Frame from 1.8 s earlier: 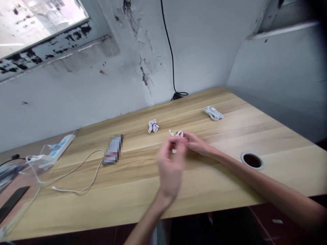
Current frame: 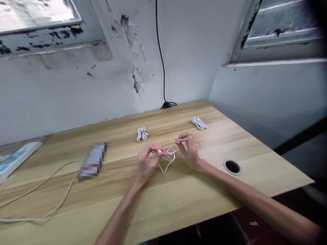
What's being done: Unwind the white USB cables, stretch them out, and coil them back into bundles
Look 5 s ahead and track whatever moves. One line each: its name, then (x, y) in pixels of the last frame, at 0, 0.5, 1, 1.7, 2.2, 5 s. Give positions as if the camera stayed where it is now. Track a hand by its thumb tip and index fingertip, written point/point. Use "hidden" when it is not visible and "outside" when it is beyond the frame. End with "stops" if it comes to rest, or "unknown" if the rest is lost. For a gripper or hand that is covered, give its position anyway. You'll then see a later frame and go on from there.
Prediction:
white USB cable: (167, 158) (166, 162) (160, 156) (167, 151) (161, 157) (161, 196)
left hand: (164, 152)/(160, 154) (163, 153)/(160, 154) (150, 140)/(144, 145) (150, 144)/(153, 147) (130, 148)/(133, 149) (99, 153)/(111, 157)
right hand: (178, 142)/(179, 142) (175, 150)/(177, 147) (177, 136)/(178, 137) (176, 142)/(177, 142) (202, 135)/(200, 135) (238, 155)/(228, 156)

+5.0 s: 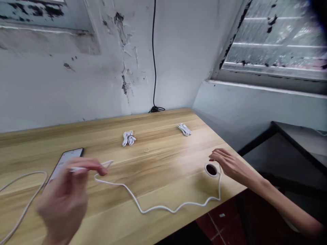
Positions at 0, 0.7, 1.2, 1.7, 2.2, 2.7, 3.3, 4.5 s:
white USB cable: (153, 208) (191, 201) (179, 193) (159, 198) (170, 189) (168, 168) (171, 172) (155, 167)
left hand: (85, 167)/(99, 169) (168, 173)/(168, 181) (163, 154)/(167, 165) (156, 151)/(158, 159) (151, 147)/(152, 156) (158, 151)/(165, 158) (162, 153)/(169, 158) (154, 149)/(162, 153)
right hand: (217, 161)/(210, 162) (184, 131)/(183, 131) (161, 129)/(163, 130) (166, 141)/(163, 142) (162, 154)/(159, 155) (166, 140)/(164, 143) (168, 138)/(170, 143) unknown

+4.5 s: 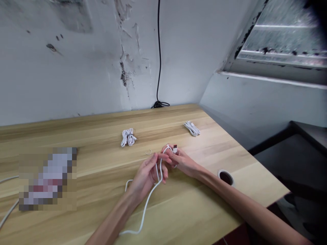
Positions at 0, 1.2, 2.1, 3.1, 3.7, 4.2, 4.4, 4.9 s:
white USB cable: (159, 178) (167, 161) (169, 158) (168, 161) (164, 164) (173, 155) (177, 154) (175, 163)
left hand: (159, 154)/(168, 160) (159, 156)/(168, 161) (147, 152)/(154, 153) (132, 147)/(129, 160) (133, 147)/(133, 161) (139, 145)/(139, 159) (147, 148)/(148, 157) (160, 159)/(163, 158)

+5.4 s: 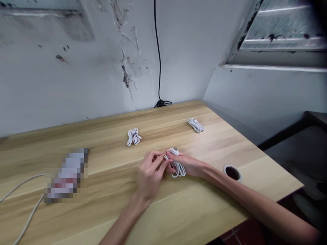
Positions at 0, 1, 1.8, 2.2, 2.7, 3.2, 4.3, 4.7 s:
white USB cable: (176, 164) (178, 179) (172, 174) (160, 164) (160, 165) (158, 163) (160, 161) (172, 143)
left hand: (168, 161)/(170, 154) (178, 178)/(178, 172) (170, 164)/(165, 172) (157, 152)/(152, 163) (162, 155)/(158, 165) (158, 152)/(153, 162) (164, 153)/(157, 162) (150, 146)/(149, 148)
right hand: (168, 152)/(167, 161) (164, 200)/(176, 188) (165, 187)/(166, 180) (162, 169)/(157, 162) (162, 169)/(159, 170) (165, 165)/(165, 169) (164, 163)/(165, 166) (175, 142)/(178, 148)

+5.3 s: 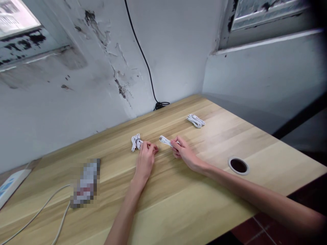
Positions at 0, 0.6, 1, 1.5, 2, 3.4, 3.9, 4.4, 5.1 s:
white USB cable: (169, 142) (168, 144) (168, 142) (167, 143) (166, 144) (163, 146) stops
left hand: (156, 149)/(158, 150) (156, 150)/(159, 149) (157, 147)/(159, 148) (163, 145)/(163, 147) (166, 146)/(165, 148) (161, 148)/(164, 149) (163, 148)/(162, 146) (165, 147)/(163, 146) (162, 146)/(162, 146)
right hand: (170, 140)/(176, 146) (170, 141)/(175, 146) (170, 140)/(175, 146) (169, 144)/(172, 149) (169, 144)/(171, 148) (169, 146)/(169, 150) (167, 147)/(168, 149) (169, 145)/(170, 148) (167, 148)/(170, 148)

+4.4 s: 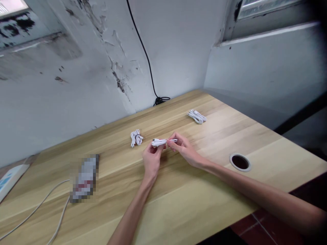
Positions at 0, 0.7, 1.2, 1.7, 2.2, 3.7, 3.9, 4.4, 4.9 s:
left hand: (165, 143)/(163, 141) (162, 142)/(162, 142) (164, 143)/(164, 143) (166, 144)/(166, 144) (165, 145)/(166, 147) stops
right hand: (169, 141)/(170, 144) (167, 144)/(170, 144) (167, 144)/(168, 142) (167, 145)/(169, 145) (167, 148)/(171, 148) (171, 150)/(168, 151) (172, 150)/(167, 152) (169, 149)/(169, 151) (169, 148)/(171, 151)

